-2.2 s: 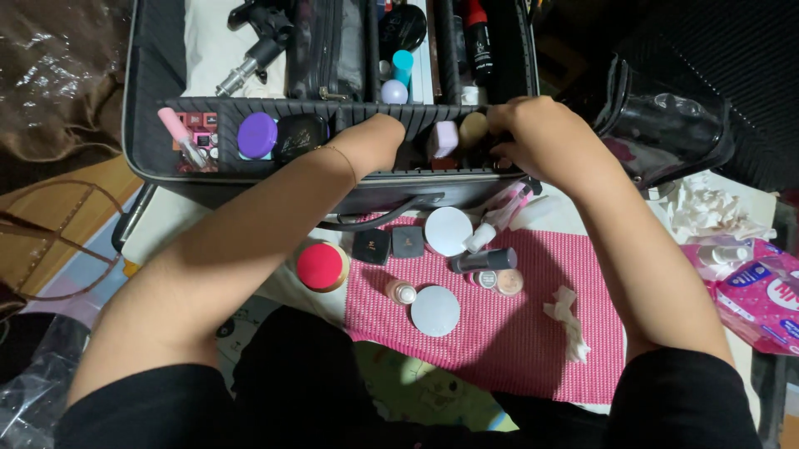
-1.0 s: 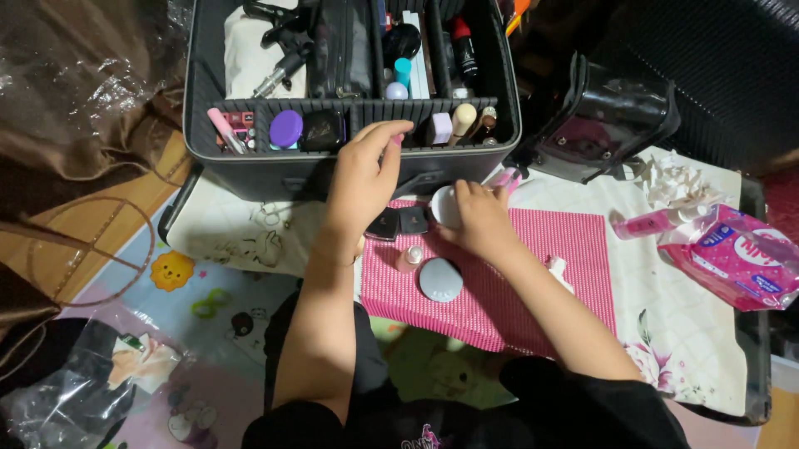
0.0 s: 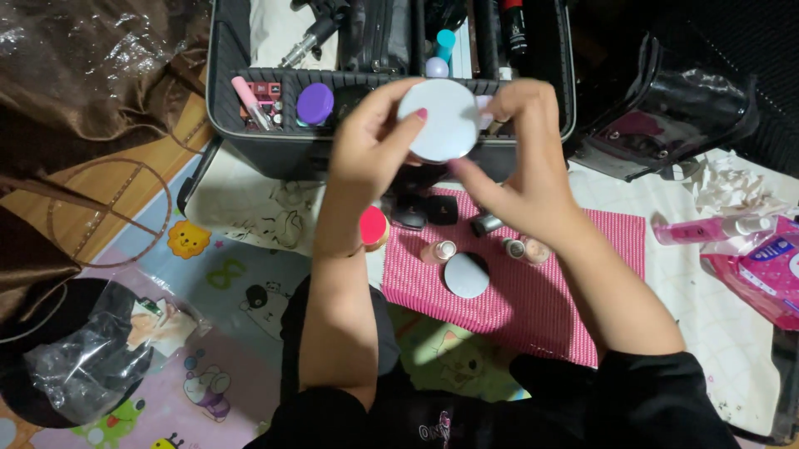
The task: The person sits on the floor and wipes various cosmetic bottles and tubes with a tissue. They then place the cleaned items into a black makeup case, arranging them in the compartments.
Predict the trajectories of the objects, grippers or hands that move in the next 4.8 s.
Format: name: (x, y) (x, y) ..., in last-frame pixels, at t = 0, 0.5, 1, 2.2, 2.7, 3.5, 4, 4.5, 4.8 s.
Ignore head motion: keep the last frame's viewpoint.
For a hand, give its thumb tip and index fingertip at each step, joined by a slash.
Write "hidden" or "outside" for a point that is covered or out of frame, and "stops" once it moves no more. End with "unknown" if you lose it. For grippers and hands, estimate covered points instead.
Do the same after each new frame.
round powder jar with white lid: (438, 121) (391, 105) (447, 72) (447, 122) (445, 126) (434, 118) (434, 126) (425, 130) (419, 132)
small jar with red lid: (372, 226) (372, 226) (372, 226) (372, 226) (372, 226) (372, 226) (372, 229) (436, 210) (451, 218)
left hand: (422, 121)/(426, 84) (371, 107)/(368, 69) (437, 94)/(409, 58) (428, 114)/(416, 117) (451, 123)/(423, 120) (392, 178)/(383, 155) (373, 248)/(371, 203) (431, 232)/(441, 195) (438, 234)/(452, 194)
right hand: (461, 165)/(482, 113) (402, 232)/(405, 193) (463, 81)/(449, 55) (482, 106)/(480, 100) (473, 109)/(476, 103) (473, 115)/(429, 119) (467, 124)/(422, 129) (444, 154)/(413, 125) (440, 156)/(411, 125)

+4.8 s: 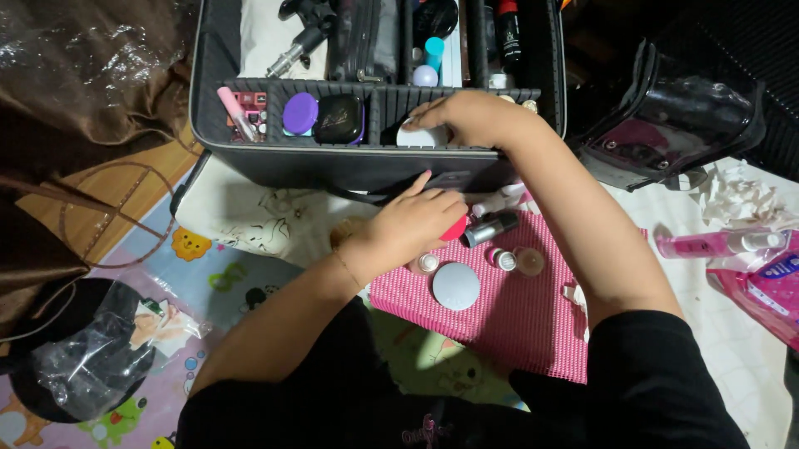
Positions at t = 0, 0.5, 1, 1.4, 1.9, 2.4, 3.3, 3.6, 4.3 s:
round powder jar with white lid: (422, 135) (426, 133) (430, 122) (458, 85) (500, 29) (491, 37) (471, 70) (469, 73) (444, 106)
small jar with red lid: (453, 224) (450, 220) (444, 205) stops
round powder jar with gold lid: (346, 232) (346, 232) (363, 235) (362, 241) (441, 89) (460, 103) (449, 126) (445, 127) hidden
left hand: (439, 240)/(454, 200) (435, 247)/(455, 202) (369, 263)/(370, 218) (366, 266)/(374, 219) (438, 128)/(448, 64) (462, 131)/(451, 125) (439, 134)/(431, 120) (421, 118)/(420, 113) (433, 112)/(398, 127)
right hand: (444, 159)/(414, 128) (442, 158)/(411, 127) (458, 144)/(419, 110) (484, 118)/(463, 72) (506, 64)/(509, 13) (495, 73)/(502, 19) (480, 102)/(473, 43) (475, 108)/(467, 41) (459, 134)/(442, 95)

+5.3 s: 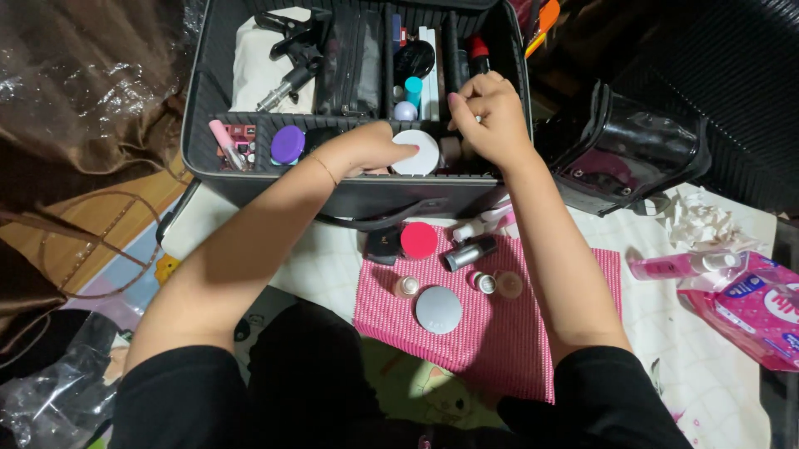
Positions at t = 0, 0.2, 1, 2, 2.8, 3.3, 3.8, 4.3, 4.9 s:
round powder jar with white lid: (415, 152) (418, 154) (411, 165) (411, 165) (411, 165) (411, 165) (411, 165) (423, 164) (315, 113)
square jar with black lid: hidden hidden hidden (382, 253) (402, 185) (379, 133) (376, 149) (421, 104) (400, 128)
left hand: (412, 152)/(402, 163) (418, 158)/(404, 162) (410, 127)/(375, 152) (372, 278)/(369, 239) (402, 220)/(391, 165) (317, 145)/(343, 115) (321, 146)/(344, 121) (420, 168)/(400, 167) (320, 126)/(296, 112)
right hand: (454, 102)/(451, 125) (457, 108)/(455, 130) (488, 87)/(481, 107) (405, 274)/(413, 235) (414, 192)/(413, 165) (394, 138)/(397, 123) (392, 158)/(396, 131) (434, 112)/(438, 94) (422, 139)/(419, 116)

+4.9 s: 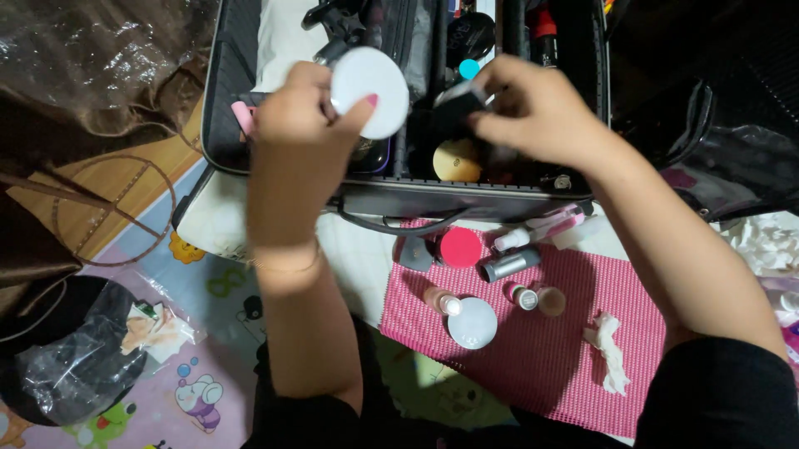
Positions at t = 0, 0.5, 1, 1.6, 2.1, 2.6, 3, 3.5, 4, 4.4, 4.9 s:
round powder jar with white lid: (368, 94) (389, 100) (398, 107) (388, 111) (482, 240) (476, 243) (465, 247) stops
round powder jar with gold lid: (458, 161) (458, 161) (458, 161) (458, 161) (458, 161) (458, 161) (448, 168) (440, 173) (454, 148) (548, 119) (537, 141)
square jar with black lid: (457, 110) (422, 157) (428, 156) (455, 131) (513, 142) (515, 160) (482, 140) (415, 110) (390, 93) (446, 168) hidden
left hand: (370, 108)/(343, 89) (387, 112)/(358, 83) (397, 120)/(372, 96) (384, 117)/(367, 92) (476, 235)/(473, 204) (471, 239)/(448, 223) (479, 171)/(468, 114) (409, 116)/(416, 63) (388, 117)/(403, 63) (434, 147)/(433, 149) (432, 165)/(430, 169)
right hand: (482, 125)/(481, 97) (443, 168)/(434, 136) (445, 172)/(440, 142) (472, 149)/(469, 123) (535, 143)/(530, 114) (537, 167)/(532, 132) (508, 153)/(506, 111) (475, 172)/(425, 170) (494, 179)/(442, 126) (578, 167)/(542, 81) (564, 188)/(529, 110)

